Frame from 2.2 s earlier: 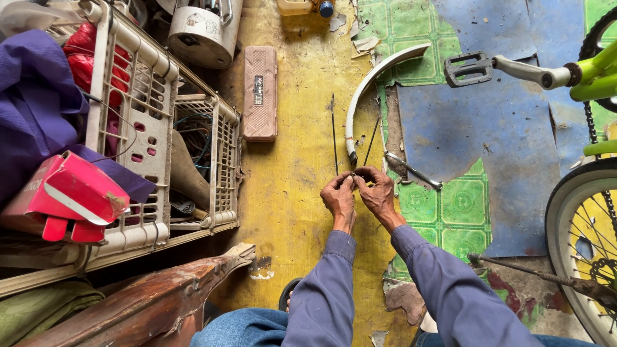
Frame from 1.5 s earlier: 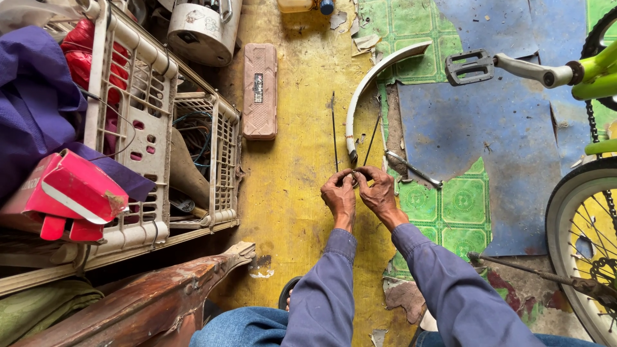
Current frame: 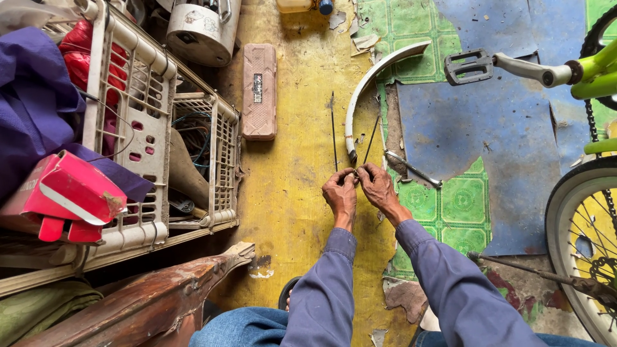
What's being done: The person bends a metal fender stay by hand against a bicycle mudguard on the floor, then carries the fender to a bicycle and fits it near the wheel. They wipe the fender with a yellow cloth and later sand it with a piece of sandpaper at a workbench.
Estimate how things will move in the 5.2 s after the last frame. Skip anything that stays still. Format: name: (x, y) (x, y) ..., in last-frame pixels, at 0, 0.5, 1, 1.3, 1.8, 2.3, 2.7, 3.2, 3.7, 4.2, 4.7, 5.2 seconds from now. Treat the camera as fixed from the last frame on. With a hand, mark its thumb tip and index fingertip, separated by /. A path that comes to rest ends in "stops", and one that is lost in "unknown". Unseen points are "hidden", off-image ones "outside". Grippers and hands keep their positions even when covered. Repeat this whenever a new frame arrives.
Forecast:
left hand: (350, 169)/(352, 165) (352, 168)/(352, 163) (346, 170)/(347, 168) (346, 169)/(347, 167) (347, 170)/(348, 167) (348, 169)/(349, 166) (349, 169)/(351, 166) (350, 169)/(351, 166) (350, 170)/(352, 167) (354, 170)/(355, 166) (355, 173)/(356, 170) (339, 184)/(338, 181)
right hand: (360, 170)/(361, 173) (359, 170)/(360, 170) (354, 173)/(356, 169) (355, 172)/(357, 169) (357, 169)/(361, 171) (358, 168)/(360, 168) (359, 169)/(359, 170) (360, 167)/(361, 168) (359, 172)/(362, 172) (369, 165)/(367, 176) (362, 174)/(368, 180) (372, 190)/(371, 181)

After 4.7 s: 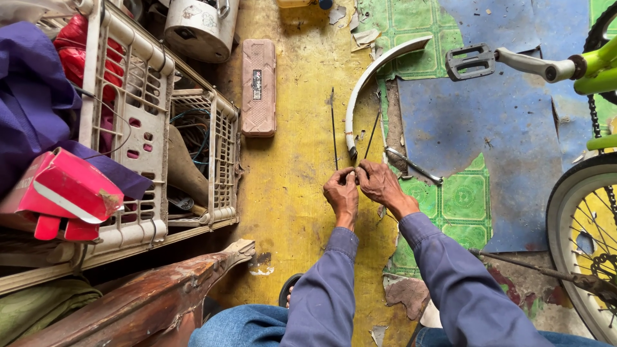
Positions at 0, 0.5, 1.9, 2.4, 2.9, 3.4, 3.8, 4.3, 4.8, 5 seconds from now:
left hand: (352, 167)/(353, 164) (335, 179)/(335, 176) (333, 176)/(339, 182) (343, 178)/(340, 176) (355, 164)/(354, 162) (359, 164)/(353, 162) (358, 165)/(355, 163) (366, 171)/(367, 171) (351, 164)/(350, 164) (350, 167)/(351, 167)
right hand: (358, 168)/(365, 174) (369, 184)/(368, 175) (361, 183)/(359, 176) (362, 184)/(360, 179) (364, 168)/(359, 172) (366, 168)/(362, 170) (367, 170)/(364, 166) (372, 172)/(370, 171) (380, 197)/(377, 181) (377, 193)/(376, 191)

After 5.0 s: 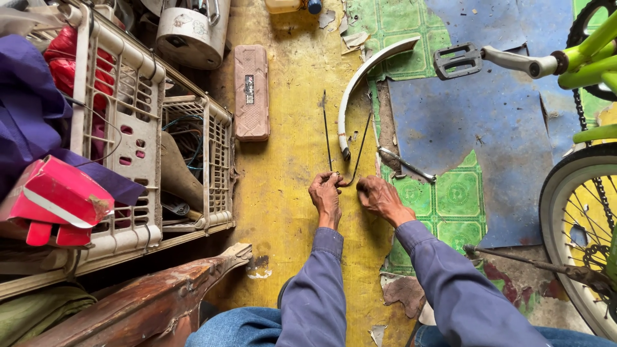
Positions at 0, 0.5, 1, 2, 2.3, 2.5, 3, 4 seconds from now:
right hand: (363, 191)/(362, 190) (352, 168)/(350, 165) (348, 170)/(347, 165) (348, 168)/(348, 164) (349, 168)/(349, 163) stops

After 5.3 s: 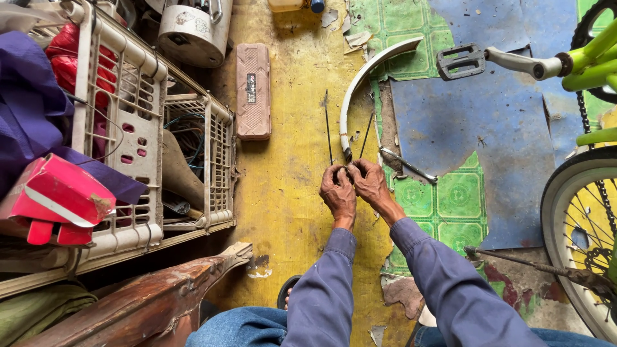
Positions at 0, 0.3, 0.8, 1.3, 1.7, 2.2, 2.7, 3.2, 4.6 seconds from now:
silver metal wrench: (409, 165) (409, 165) (409, 165) (409, 165) (409, 165) (409, 165) (409, 165) (408, 164) (378, 150)
left hand: (340, 166)/(340, 162) (342, 166)/(343, 163) (339, 165)/(340, 163) (343, 163)/(345, 162) (340, 161)/(341, 160) (340, 160)/(342, 158) (341, 157)/(343, 155) (339, 162)/(340, 160) (316, 170)/(317, 163)
right hand: (350, 167)/(351, 168) (352, 164)/(355, 172) (348, 167)/(353, 170) (354, 159)/(353, 175) (350, 163)/(353, 171) (347, 162)/(351, 168) (359, 159)/(355, 168) (397, 170)/(400, 151) (368, 153)/(374, 148)

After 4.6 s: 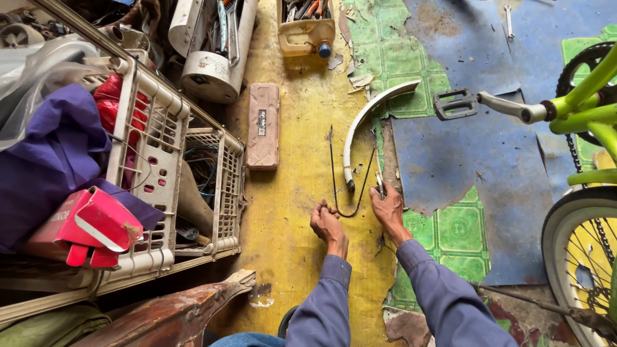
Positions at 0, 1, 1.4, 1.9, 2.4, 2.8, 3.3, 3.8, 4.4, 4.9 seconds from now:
U-shaped metal fender stay: (334, 183) (326, 161) (326, 166) (329, 168) (330, 152) (337, 135) (324, 124) (408, 114) outside hidden
silver metal wrench: (381, 186) (351, 177) (351, 178) (361, 180) (363, 157) (363, 136) (386, 119) (510, 178) hidden hidden
left hand: (320, 203)/(323, 195) (334, 184)/(339, 187) (336, 185)/(341, 193) (342, 183)/(341, 192) (345, 163)/(348, 168) (351, 154)/(349, 163) (345, 149)/(346, 168) (449, 140)/(420, 182) outside unknown
right hand: (371, 188)/(378, 183) (341, 179)/(340, 181) (342, 181)/(340, 186) (352, 183)/(353, 182) (353, 158)/(351, 160) (348, 137)/(347, 149) (368, 139)/(360, 141) (450, 202)/(430, 213) outside unknown

